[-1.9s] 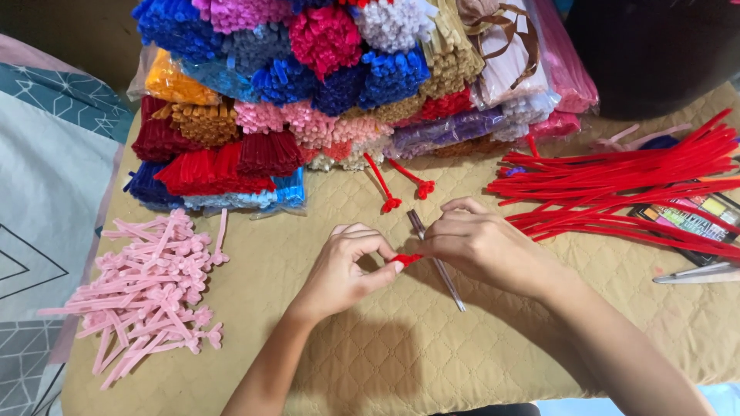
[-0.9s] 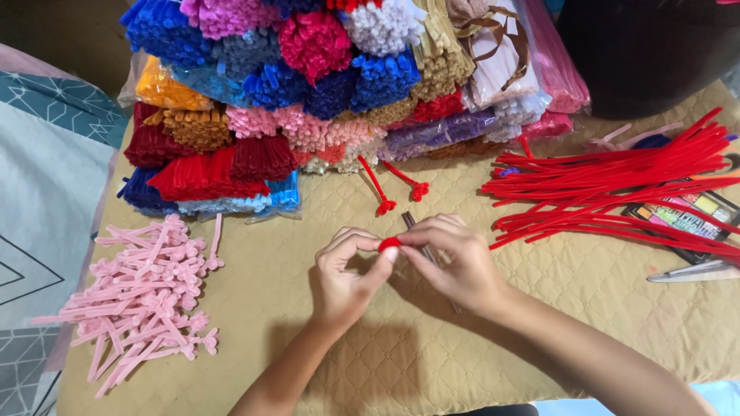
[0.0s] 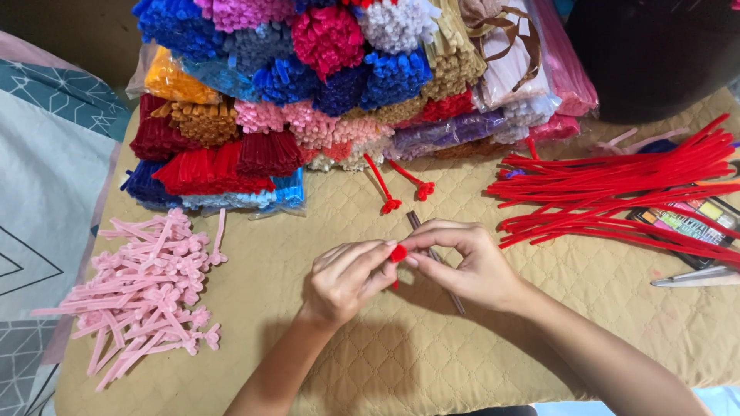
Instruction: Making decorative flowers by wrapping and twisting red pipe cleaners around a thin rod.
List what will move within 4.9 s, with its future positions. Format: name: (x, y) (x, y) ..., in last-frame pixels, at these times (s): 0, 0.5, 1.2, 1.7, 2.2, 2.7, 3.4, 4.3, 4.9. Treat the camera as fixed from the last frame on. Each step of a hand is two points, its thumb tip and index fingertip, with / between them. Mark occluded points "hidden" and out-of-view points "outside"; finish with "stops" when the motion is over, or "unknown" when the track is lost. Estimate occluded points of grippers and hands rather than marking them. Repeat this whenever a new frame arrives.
red pipe cleaner flower: (398, 254) (400, 254) (408, 255) (412, 259) (411, 261) (410, 261) (407, 256) (409, 262) (406, 245)
left hand: (394, 258)/(395, 249) (395, 254)/(398, 245) (403, 258)/(407, 252) (410, 261)/(411, 256) (408, 262)/(409, 254) (402, 261)/(403, 236) (400, 265)/(404, 245) (409, 264)/(414, 256) (399, 256)/(398, 238)
right hand: (404, 261)/(396, 250) (411, 253)/(403, 251) (417, 256)/(413, 256) (415, 260)/(413, 255) (426, 257)/(413, 259) (417, 258)/(403, 250) (424, 254)/(411, 244) (411, 265)/(415, 259) (412, 242)/(409, 241)

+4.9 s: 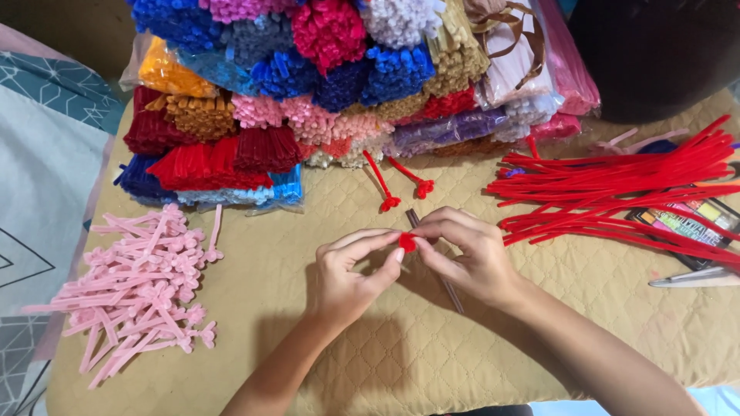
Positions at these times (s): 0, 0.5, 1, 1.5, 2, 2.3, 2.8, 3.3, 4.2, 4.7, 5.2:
red pipe cleaner flower: (407, 243) (398, 250) (409, 249) (414, 258) (405, 242) (406, 245) (406, 233) (402, 234) (401, 241) (402, 239) (398, 250)
left hand: (399, 254)/(398, 235) (390, 251)/(393, 242) (398, 248)/(403, 245) (405, 260)/(404, 256) (399, 250)/(403, 248) (399, 254)/(405, 250) (402, 252)/(398, 247) (398, 251)/(396, 242) (396, 254)/(400, 252) (389, 239)/(394, 219) (393, 252)/(395, 251)

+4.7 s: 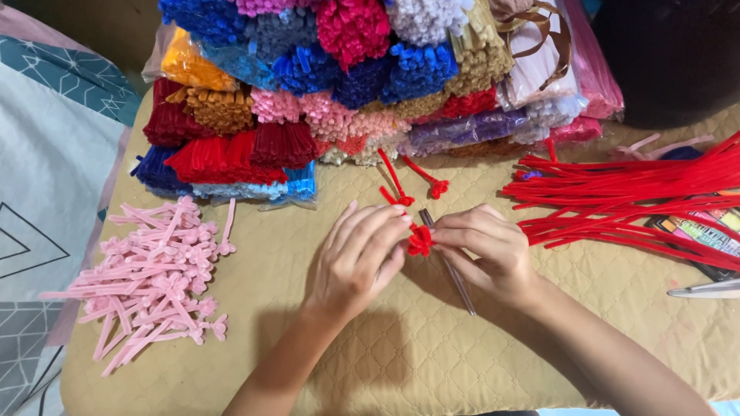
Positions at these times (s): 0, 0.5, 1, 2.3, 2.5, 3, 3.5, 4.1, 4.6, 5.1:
red pipe cleaner flower: (419, 239) (414, 250) (418, 253) (416, 244) (416, 250) (421, 255) (412, 251) (405, 247) (410, 244) (415, 247)
left hand: (405, 239)/(411, 219) (409, 252)/(411, 251) (416, 257)/(416, 261) (421, 267)/(421, 232) (423, 268)/(424, 236) (426, 269)/(426, 245) (420, 265)/(417, 245) (407, 262)/(410, 235) (416, 259)/(415, 230) (417, 261)/(421, 237)
right hand: (434, 246)/(429, 241) (428, 251)/(422, 251) (431, 256)/(425, 254) (427, 256)/(425, 250) (428, 263)/(428, 257) (431, 264)/(433, 262) (430, 262)/(428, 254) (426, 259)/(420, 255) (425, 249)/(416, 240) (427, 262)/(426, 254)

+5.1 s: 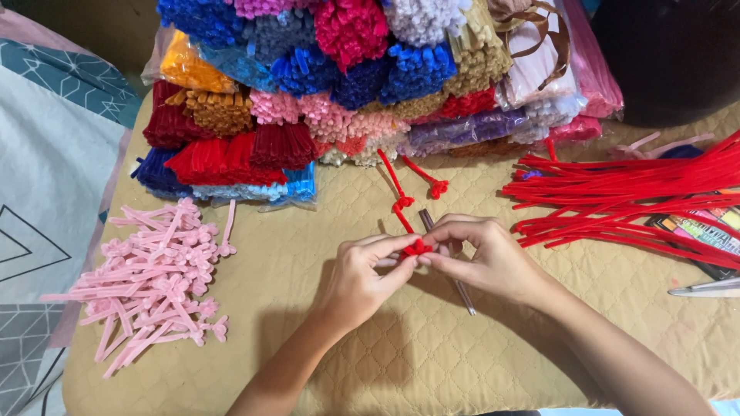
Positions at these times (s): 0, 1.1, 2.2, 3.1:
red pipe cleaner flower: (415, 246) (413, 247) (408, 233) (420, 253)
left hand: (417, 260)/(421, 236) (417, 260)/(416, 246) (411, 246)/(407, 221) (420, 262)/(423, 250)

